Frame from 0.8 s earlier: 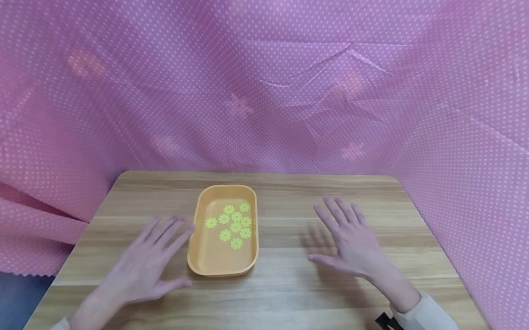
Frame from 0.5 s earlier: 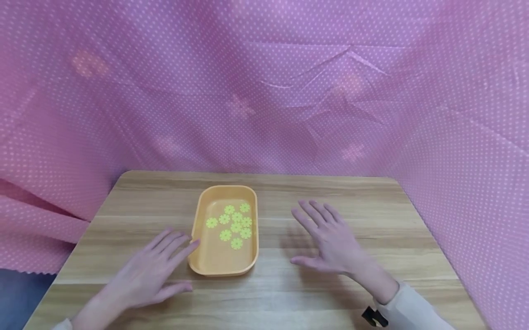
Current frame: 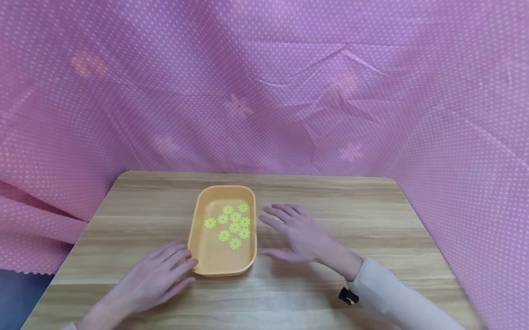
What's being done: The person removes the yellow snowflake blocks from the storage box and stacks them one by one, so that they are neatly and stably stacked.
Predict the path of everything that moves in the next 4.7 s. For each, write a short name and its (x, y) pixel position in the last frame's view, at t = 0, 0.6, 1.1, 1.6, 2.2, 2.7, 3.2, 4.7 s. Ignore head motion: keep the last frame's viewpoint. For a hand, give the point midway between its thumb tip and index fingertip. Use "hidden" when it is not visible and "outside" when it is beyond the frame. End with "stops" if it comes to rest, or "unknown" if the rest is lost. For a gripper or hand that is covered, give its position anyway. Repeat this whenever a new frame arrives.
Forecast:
yellow snowflake block: (224, 236) (224, 236) (224, 236) (224, 236) (226, 236) (221, 235) (221, 237) (240, 225)
right hand: (258, 234) (233, 232) (221, 233) (219, 234) (222, 236) (219, 235) (217, 234) (239, 223)

